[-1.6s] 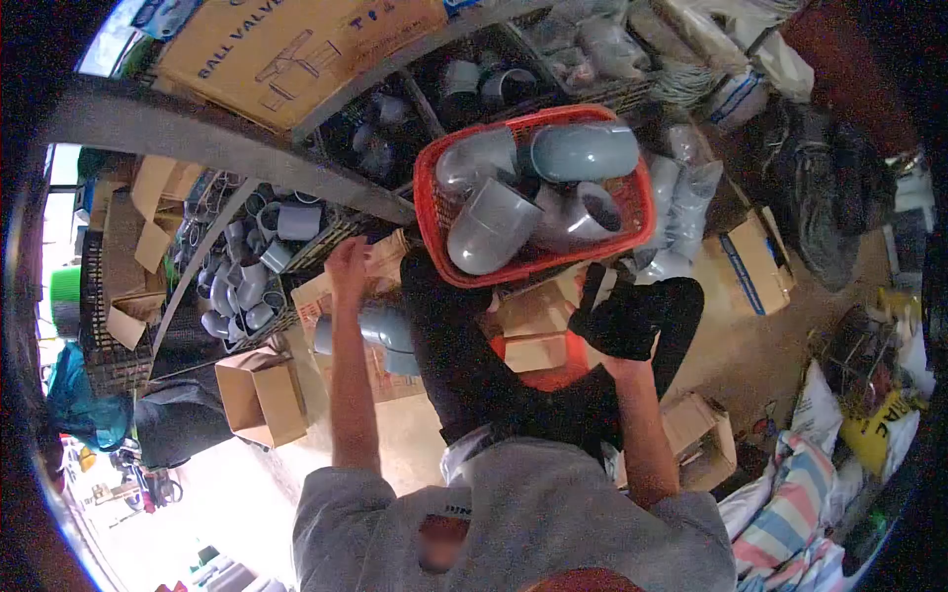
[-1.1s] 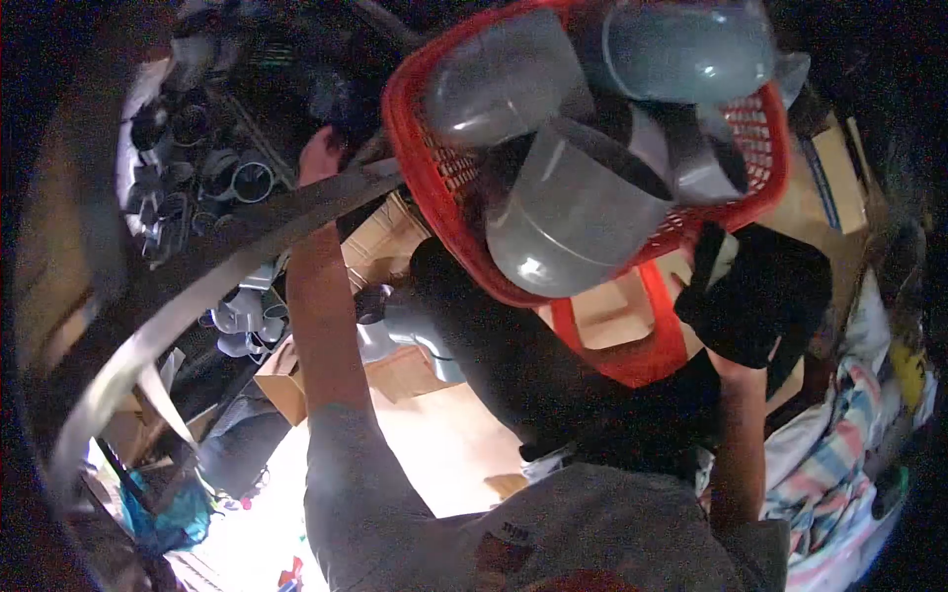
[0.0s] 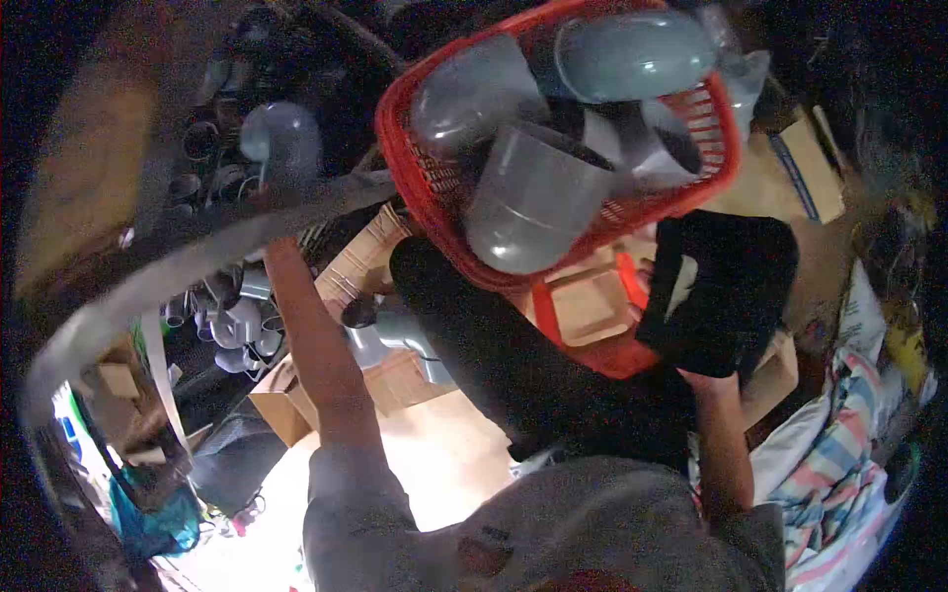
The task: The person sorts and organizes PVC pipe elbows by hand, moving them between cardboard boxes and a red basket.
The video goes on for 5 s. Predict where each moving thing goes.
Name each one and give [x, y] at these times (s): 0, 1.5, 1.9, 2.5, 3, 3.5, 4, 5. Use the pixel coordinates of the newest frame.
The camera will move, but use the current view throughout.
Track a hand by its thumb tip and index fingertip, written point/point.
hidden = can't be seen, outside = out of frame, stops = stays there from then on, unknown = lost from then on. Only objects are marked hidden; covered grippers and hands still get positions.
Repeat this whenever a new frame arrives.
large blue-gray PVC elbow: [284, 145] [785, 547] [836, 503] [872, 470] [890, 481] hidden [849, 332] [797, 357]
black wiping cloth: [702, 303] [886, 449] [765, 525] [803, 481] [798, 528] [787, 389] [766, 397] [712, 414]
left hand: [259, 187]/[264, 180] [728, 574]/[739, 571] [720, 570]/[738, 576] outside/[771, 532] [765, 579]/[781, 459] outside [715, 483]/[734, 395] [737, 433]/[741, 344]

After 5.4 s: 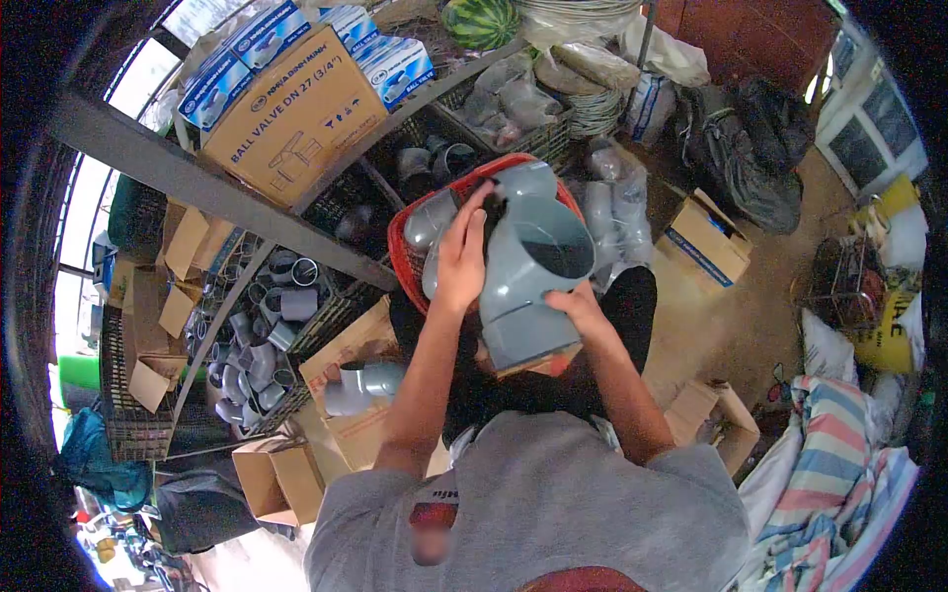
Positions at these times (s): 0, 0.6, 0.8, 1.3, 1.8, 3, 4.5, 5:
large blue-gray PVC elbow: [533, 281] [533, 305] [541, 289] [519, 248] [528, 214] [528, 227] [535, 244] [572, 254]
black wiping cloth: [490, 212] [519, 206] [485, 245] [515, 240] [521, 250] [498, 277] hidden hidden
left hand: [478, 208]/[490, 186] [488, 213]/[523, 208] [467, 231]/[499, 218] [518, 287]/[523, 267] [557, 269]/[552, 229] [544, 310]/[543, 287] [541, 333]/[540, 309] [555, 344]/[564, 304]
right hand: [540, 299]/[544, 251] [531, 357]/[554, 244] [540, 331]/[569, 225] [533, 299]/[548, 186] [547, 257]/[547, 186] [594, 248]/[555, 227] [566, 274]/[543, 255] [578, 302]/[581, 257]

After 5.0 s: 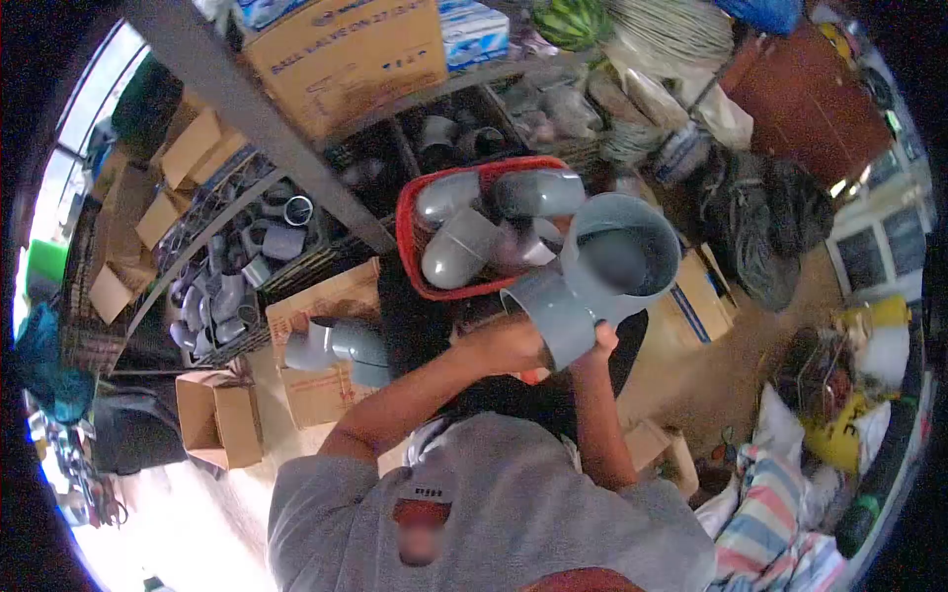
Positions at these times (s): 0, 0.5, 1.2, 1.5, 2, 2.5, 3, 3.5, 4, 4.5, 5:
large blue-gray PVC elbow: [595, 278] [603, 288] [624, 288] [563, 316] [545, 305] [608, 256] [542, 213] [540, 227] stops
black wiping cloth: hidden [620, 282] [505, 329] [544, 329] [484, 335] [446, 306] [460, 323] [479, 305] [563, 304] [577, 301] hidden
left hand: [557, 362]/[574, 325] [571, 360]/[585, 325] [468, 334]/[514, 319] [514, 321]/[567, 306] [496, 309]/[507, 284] [430, 306]/[445, 282] [448, 334]/[462, 313] [464, 309]/[473, 283] [327, 247]/[327, 243] [366, 198]/[373, 182] [374, 193]/[376, 181]
right hand: [587, 326]/[597, 282] [593, 333]/[637, 291] [630, 339]/[638, 285] [578, 366]/[608, 269] [571, 349]/[583, 297] [597, 293]/[656, 250] [553, 246]/[566, 184] [486, 317]/[488, 293] [590, 279]/[571, 278] [578, 276]/[576, 286] [571, 292]/[570, 304]

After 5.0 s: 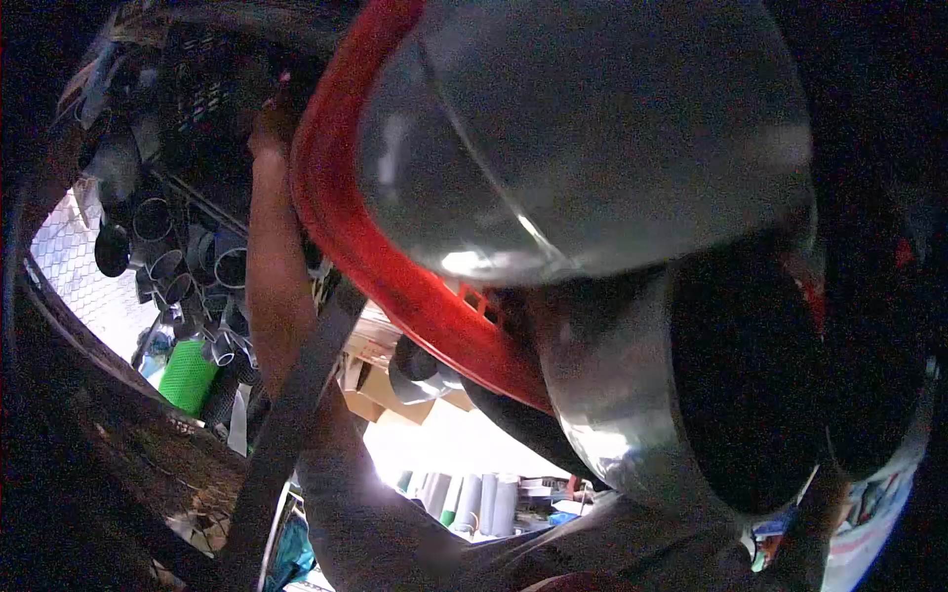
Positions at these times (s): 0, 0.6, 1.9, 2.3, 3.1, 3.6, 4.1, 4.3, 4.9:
dusty gray PVC elbow: hidden [253, 131] outside outside [773, 581] [776, 579] outside outside outside
black wiping cloth: hidden hidden [751, 580] hidden hidden hidden hidden hidden [822, 574]
left hand: [294, 112]/[278, 93] [274, 165]/[259, 158] outside outside outside unknown
right hand: [862, 357]/[847, 326] [864, 337]/[849, 301] outside/[781, 586] [849, 553]/[848, 538] [860, 490]/[829, 507] [858, 492]/[829, 508] unknown

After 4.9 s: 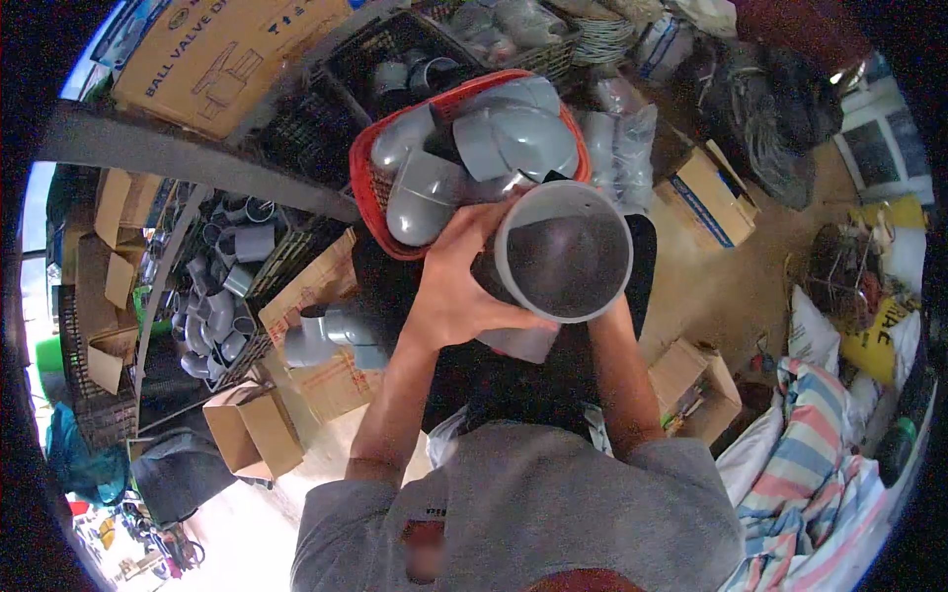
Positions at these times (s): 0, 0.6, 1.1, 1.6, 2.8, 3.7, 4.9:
dusty gray PVC elbow: [554, 263] [581, 263] [473, 223] [444, 209] [470, 287] [411, 277] [303, 160]
black wiping cloth: [521, 188] [542, 184] [542, 246] hidden [573, 299] [543, 309] [653, 292]
left hand: [546, 322]/[521, 203] [574, 316]/[556, 199] [443, 238]/[451, 209] [384, 211]/[431, 183] [440, 280]/[419, 237] [381, 295]/[431, 257] [292, 166]/[301, 163]
right hand: [604, 212]/[569, 206] [578, 233]/[556, 207] [554, 240]/[539, 217] [537, 201]/[498, 189] [538, 200]/[492, 207] [496, 216]/[458, 237] [650, 281]/[664, 267]

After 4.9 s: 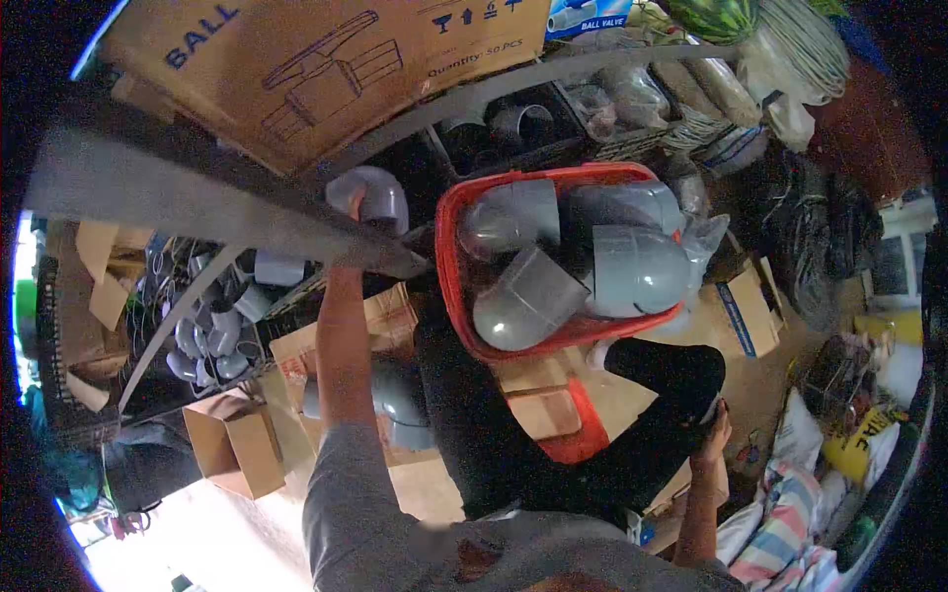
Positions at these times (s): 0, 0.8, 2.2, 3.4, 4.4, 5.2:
large blue-gray PVC elbow: [640, 271] [640, 271] [640, 271] [640, 271] [651, 255] [467, 392]
dusty gray PVC elbow: [370, 198] [404, 205] [404, 205] [404, 205] hidden hidden
glossy gray PVC elbow: [527, 300] [527, 300] [551, 309] [342, 353] hidden hidden
black wiping cloth: [702, 422] [683, 397] [384, 471] stops
left hand: [348, 194]/[357, 190] [371, 347]/[372, 338] [558, 332]/[527, 275] [303, 379]/[303, 358] [347, 274]/[343, 259] [447, 395]/[432, 363]
right hand: [703, 413]/[714, 398] [715, 383]/[698, 378] [730, 381]/[725, 370] [711, 350]/[711, 338] [656, 297]/[690, 231] [563, 423]/[555, 365]

